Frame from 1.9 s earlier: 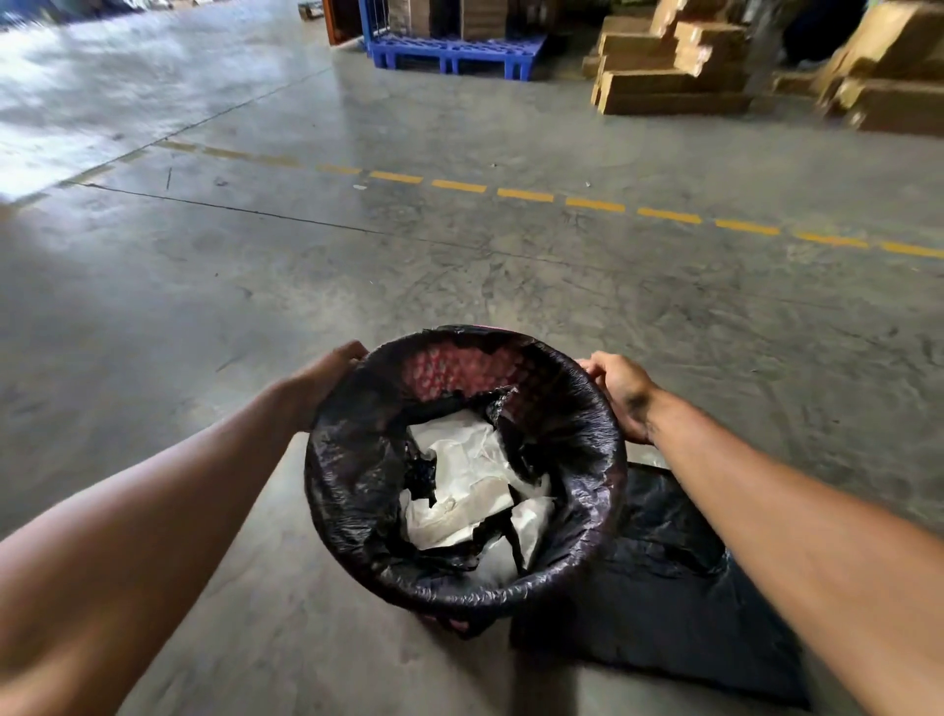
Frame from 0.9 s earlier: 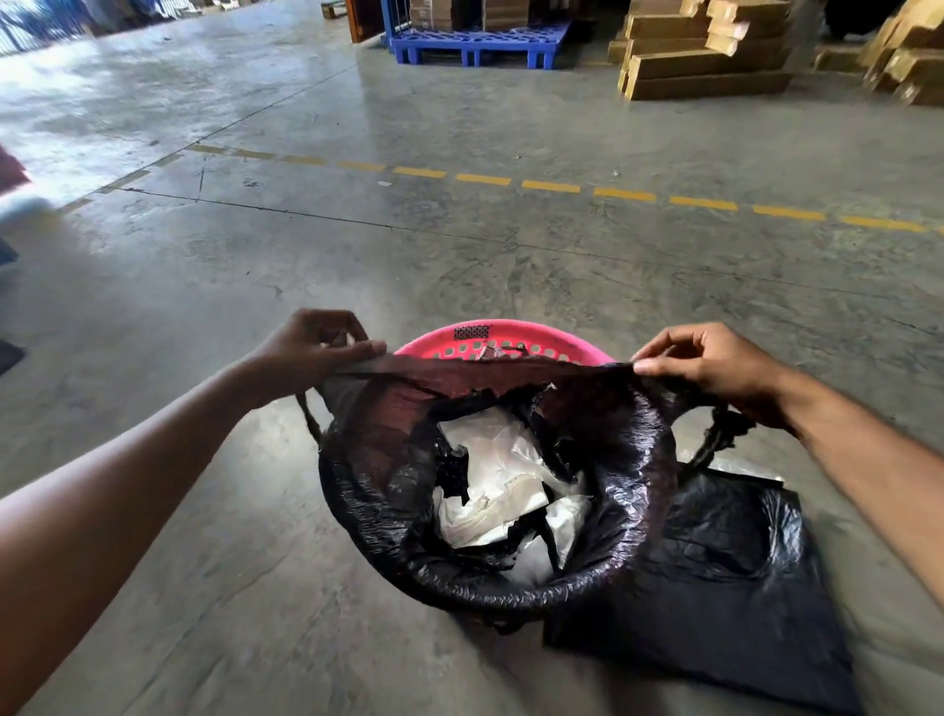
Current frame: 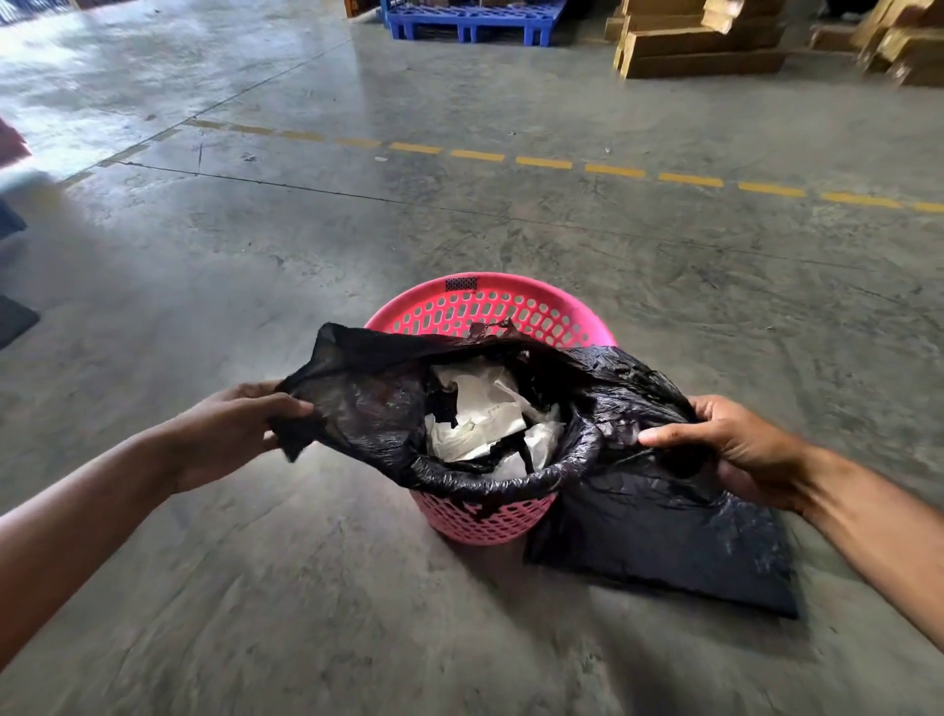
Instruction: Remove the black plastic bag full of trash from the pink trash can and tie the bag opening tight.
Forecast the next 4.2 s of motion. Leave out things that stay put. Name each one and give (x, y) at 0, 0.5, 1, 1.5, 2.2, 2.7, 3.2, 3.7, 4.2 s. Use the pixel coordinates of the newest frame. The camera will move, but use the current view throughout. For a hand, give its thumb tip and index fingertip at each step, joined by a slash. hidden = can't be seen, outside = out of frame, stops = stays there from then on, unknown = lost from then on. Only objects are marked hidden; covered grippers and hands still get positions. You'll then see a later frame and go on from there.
full black trash bag: (490, 413) (491, 414) (484, 402) (480, 383) (485, 410) (479, 403) (475, 405) (465, 422) (483, 417)
left hand: (307, 426)/(321, 420) (331, 378)/(344, 393) (326, 314)/(319, 332) (332, 176)/(342, 190) (551, 333)/(550, 285) (511, 262)/(513, 302) (466, 273)/(470, 297) (462, 267)/(484, 289) (484, 337)/(480, 339)
right hand: (643, 454)/(630, 436) (641, 440)/(625, 401) (637, 320)/(659, 311) (655, 191)/(647, 233) (476, 246)/(497, 254) (524, 266)/(514, 257) (507, 285)/(514, 278) (474, 382)/(472, 383) (510, 283)/(457, 270)

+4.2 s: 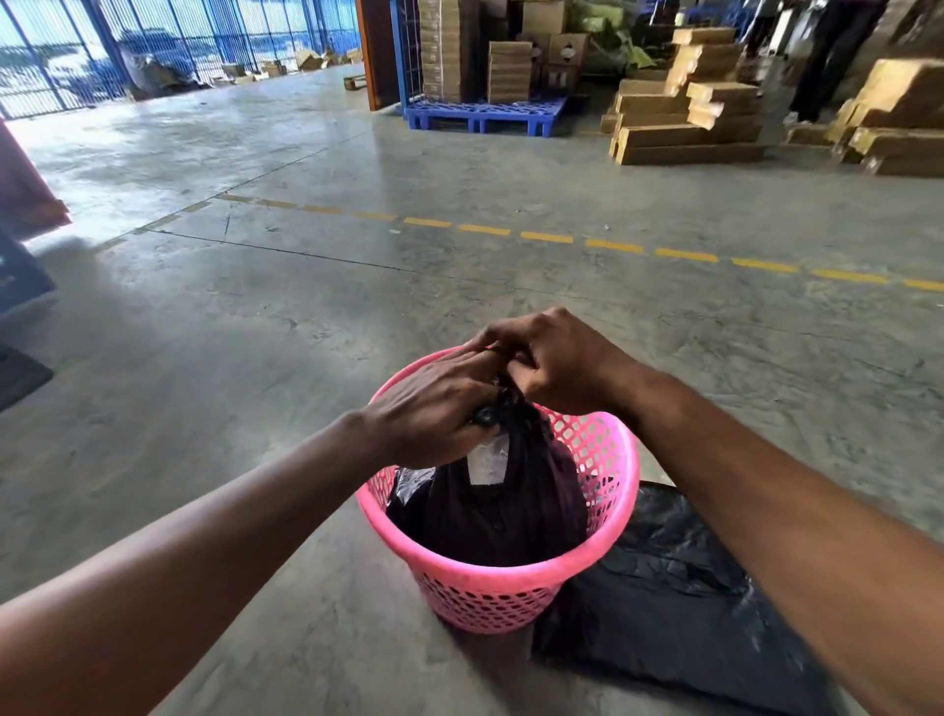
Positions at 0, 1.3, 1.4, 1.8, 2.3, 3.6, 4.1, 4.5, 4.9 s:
left hand: (493, 413)/(489, 413) (427, 441)/(435, 444) (450, 440)/(445, 434) (486, 433)/(451, 444) (443, 462)/(427, 467) (510, 416)/(515, 442) (477, 404)/(501, 410) (500, 403)/(499, 405) (476, 415)/(495, 410)
right hand: (519, 361)/(468, 346) (532, 436)/(512, 423) (527, 437)/(513, 427) (517, 433)/(519, 426) (551, 457)/(554, 450) (518, 445)/(497, 402) (513, 459)/(510, 460) (482, 432)/(502, 400) (504, 428)/(508, 429)

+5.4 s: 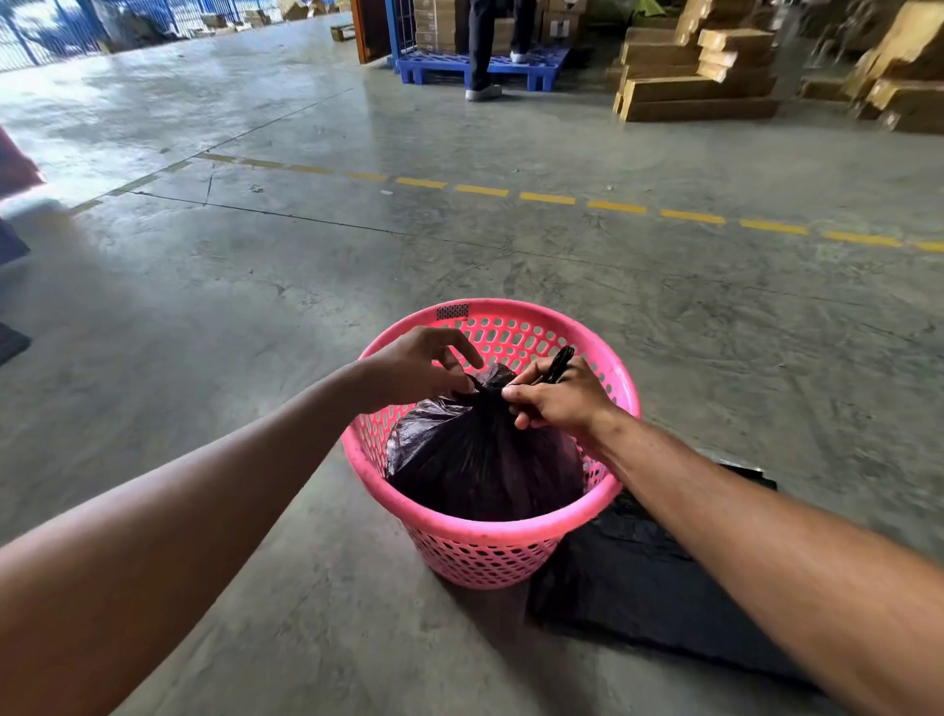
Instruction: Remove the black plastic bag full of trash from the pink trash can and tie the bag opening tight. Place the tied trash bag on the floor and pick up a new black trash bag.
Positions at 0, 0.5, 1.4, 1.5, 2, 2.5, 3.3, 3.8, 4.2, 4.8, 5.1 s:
full black trash bag: (487, 455) (483, 454) (495, 454) (495, 454) (502, 453) (418, 215) (281, 432) (273, 445) (293, 519) stops
new black trash bag: (649, 588) (649, 588) (649, 588) (649, 588) (649, 588) (649, 588) (649, 588) (649, 588) (649, 588) (649, 588) (769, 566)
pink perforated trash can: (491, 443) (491, 443) (491, 443) (491, 449) (493, 450) (493, 452) (495, 441) (457, 435) (430, 433) stops
left hand: (469, 391)/(478, 369) (442, 387)/(441, 392) (431, 392)/(429, 365) (489, 430)/(489, 378) (493, 408)/(491, 397) (362, 83)/(345, 85) (261, 382)/(247, 377) (294, 361)/(272, 357) (553, 249)/(547, 236) (582, 573)/(525, 554) (571, 569)/(545, 548)
right hand: (507, 394)/(513, 395) (522, 403)/(524, 403) (599, 375)/(610, 377) (600, 369)/(608, 369) (608, 372)/(603, 367) (612, 373)/(613, 391) (607, 374)/(607, 368) (577, 380)/(578, 401) (606, 366)/(611, 396) (794, 595)/(809, 596) (787, 615)/(815, 618)

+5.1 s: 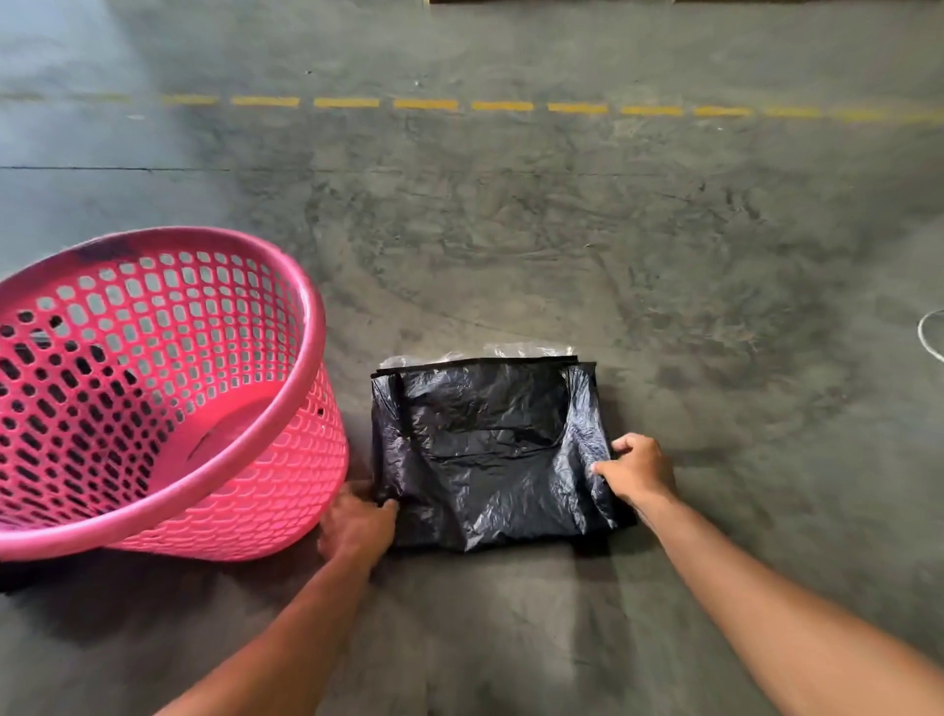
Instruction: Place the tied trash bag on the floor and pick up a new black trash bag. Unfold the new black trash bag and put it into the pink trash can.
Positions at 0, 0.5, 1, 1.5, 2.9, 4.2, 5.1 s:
new black trash bag: (497, 455) (510, 439) (524, 470) (537, 349) (121, 385) outside (54, 366)
left hand: (397, 499)/(372, 486) (415, 493)/(410, 485) (441, 505)/(443, 473) (406, 268)/(415, 251) outside outside outside
right hand: (590, 472)/(609, 468) (605, 452)/(614, 455) (606, 442)/(599, 435) (628, 221)/(632, 225) (60, 141)/(86, 139) (78, 177)/(78, 173) (222, 289)/(193, 267)

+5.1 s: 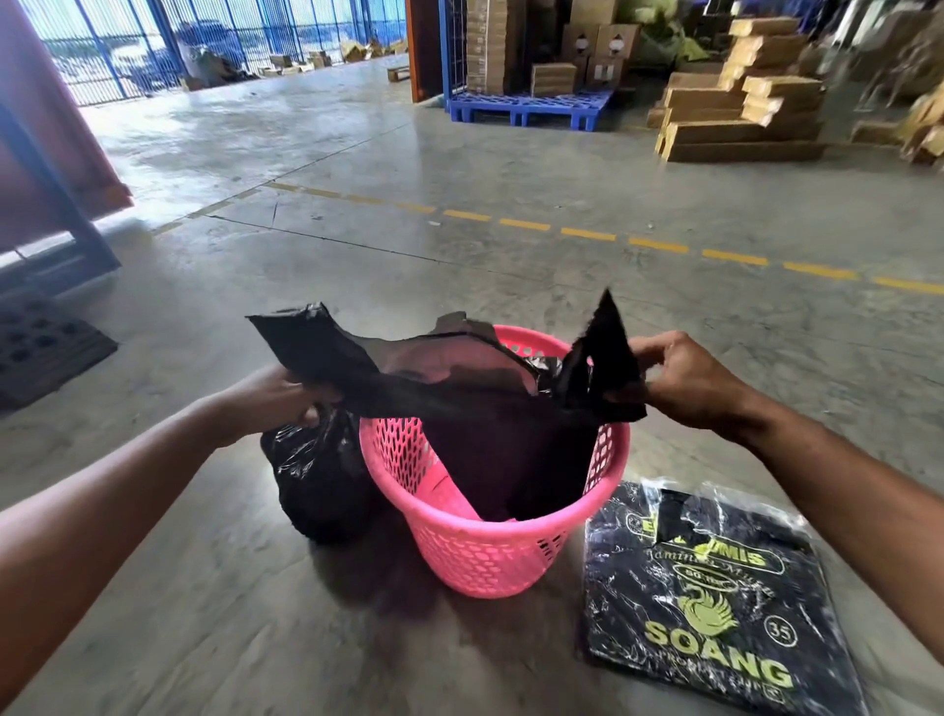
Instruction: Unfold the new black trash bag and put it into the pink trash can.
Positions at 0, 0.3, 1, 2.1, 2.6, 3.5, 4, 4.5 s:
new black trash bag: (487, 413) (486, 428) (472, 456) (486, 464) (499, 457) (504, 448) stops
left hand: (337, 399)/(338, 406) (319, 434)/(316, 433) (436, 406)/(437, 410) (383, 554)/(410, 438) (374, 487)/(393, 398) (421, 382)/(409, 376) (423, 332)/(409, 341) (423, 366)/(430, 378)
right hand: (602, 395)/(602, 380) (650, 501)/(621, 453) (512, 437)/(493, 433) (595, 531)/(567, 380) (608, 497)/(609, 394) (579, 359)/(579, 351) (564, 336)/(574, 342) (588, 374)/(573, 379)

